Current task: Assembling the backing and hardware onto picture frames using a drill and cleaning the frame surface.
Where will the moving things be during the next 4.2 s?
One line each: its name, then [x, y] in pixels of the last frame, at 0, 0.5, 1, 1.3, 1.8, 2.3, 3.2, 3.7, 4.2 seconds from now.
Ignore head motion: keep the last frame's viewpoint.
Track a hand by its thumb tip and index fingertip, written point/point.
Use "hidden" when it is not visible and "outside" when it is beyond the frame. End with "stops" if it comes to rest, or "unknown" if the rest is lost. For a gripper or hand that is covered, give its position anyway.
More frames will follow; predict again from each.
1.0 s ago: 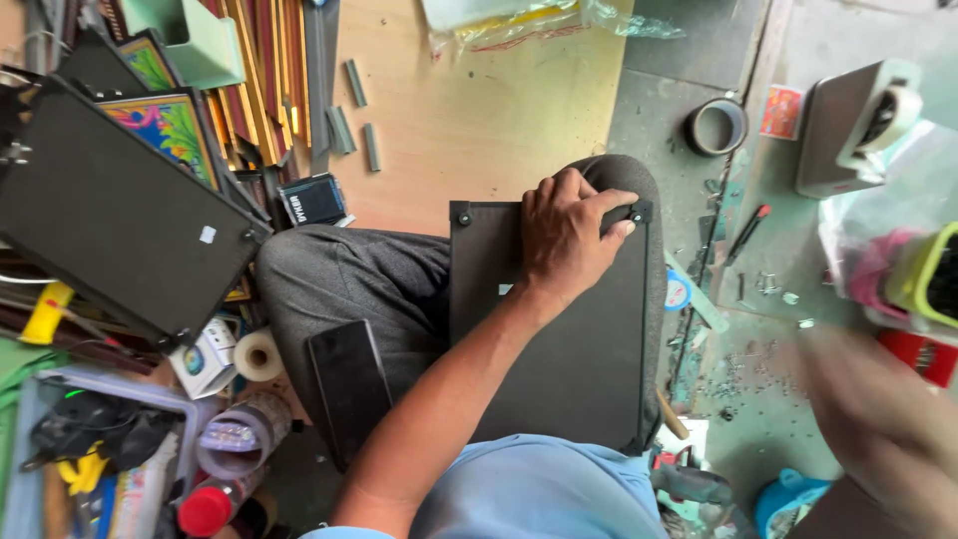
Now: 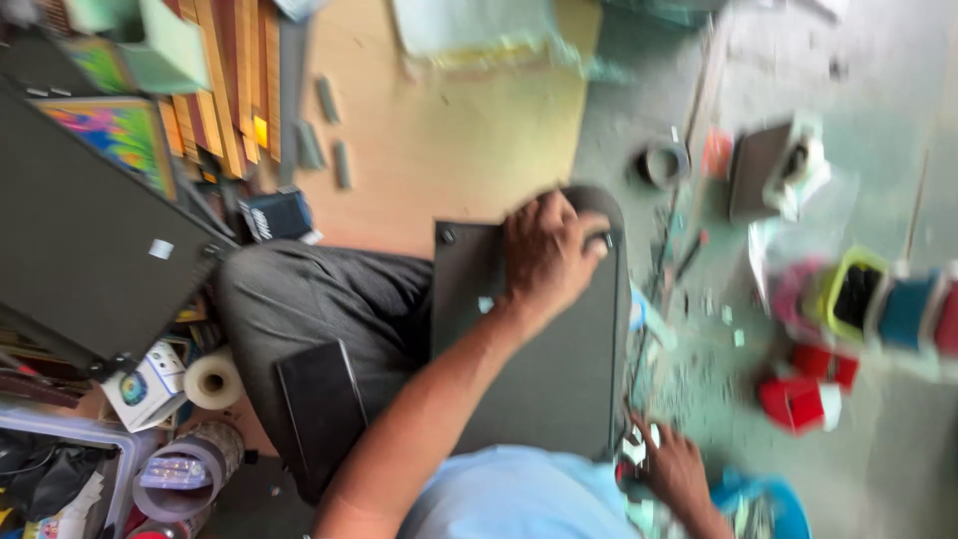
dark cordless drill: [635, 473] [663, 474] [627, 454] [694, 354] [644, 258] [659, 236] [622, 220] [635, 216] [618, 216]
picture frame with black backing: [531, 344] [537, 336] [531, 341] [524, 334] [524, 330] [521, 321] stops
left hand: [601, 251]/[603, 225] [602, 250]/[605, 221] [608, 254]/[613, 229] [602, 246]/[614, 241] [599, 237]/[611, 231] [588, 228]/[606, 228] [586, 222]/[588, 229] [587, 222]/[589, 229] [596, 225]/[598, 227]
right hand: [638, 469]/[634, 408] [651, 501]/[648, 442] [654, 500]/[656, 441] [724, 401]/[727, 384] [737, 302]/[735, 287] [749, 295]/[746, 261] [727, 280]/[707, 241] [733, 285]/[725, 240] [712, 287]/[716, 258]

